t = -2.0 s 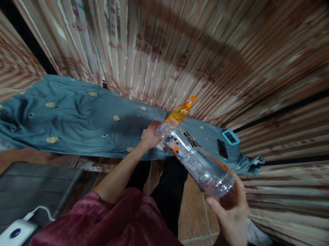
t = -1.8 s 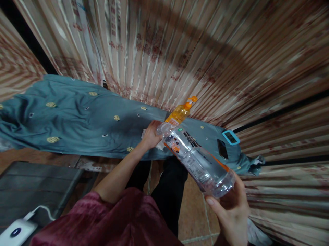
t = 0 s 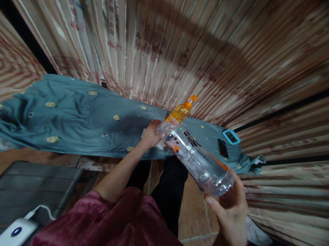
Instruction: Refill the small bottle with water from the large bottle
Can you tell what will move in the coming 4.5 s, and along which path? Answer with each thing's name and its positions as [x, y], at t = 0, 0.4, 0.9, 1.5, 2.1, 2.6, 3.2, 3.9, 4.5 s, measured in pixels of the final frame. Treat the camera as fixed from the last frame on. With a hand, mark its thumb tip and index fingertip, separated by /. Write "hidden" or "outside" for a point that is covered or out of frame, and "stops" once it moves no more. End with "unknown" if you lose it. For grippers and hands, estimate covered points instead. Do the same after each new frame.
right hand: [203, 190]/[223, 170] [202, 190]/[223, 170] [203, 189]/[223, 170] [203, 188]/[223, 169] [205, 187]/[225, 167] [203, 187]/[226, 165] [203, 188]/[226, 165] [202, 188]/[227, 163] [204, 186]/[227, 161]

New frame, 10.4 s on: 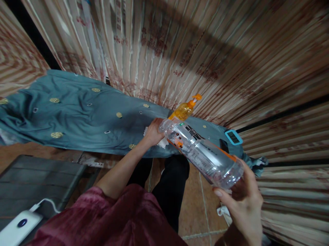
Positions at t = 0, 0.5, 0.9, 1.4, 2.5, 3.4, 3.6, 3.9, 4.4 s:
right hand: [210, 183]/[232, 159] [209, 183]/[232, 158] [209, 183]/[232, 157] [210, 182]/[233, 157] [211, 183]/[234, 157] [211, 182]/[235, 155] [214, 181]/[235, 155] stops

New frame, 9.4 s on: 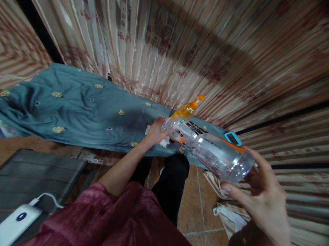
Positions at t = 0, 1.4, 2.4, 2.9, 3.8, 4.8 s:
left hand: [173, 129]/[169, 125] [175, 130]/[169, 126] [175, 130]/[168, 126] [173, 131]/[169, 125] [172, 132]/[167, 120] [166, 135]/[160, 117]
right hand: [216, 179]/[239, 149] [218, 180]/[241, 149] [218, 181]/[242, 148] [218, 178]/[236, 157] [207, 172]/[195, 161] [199, 177]/[185, 166]

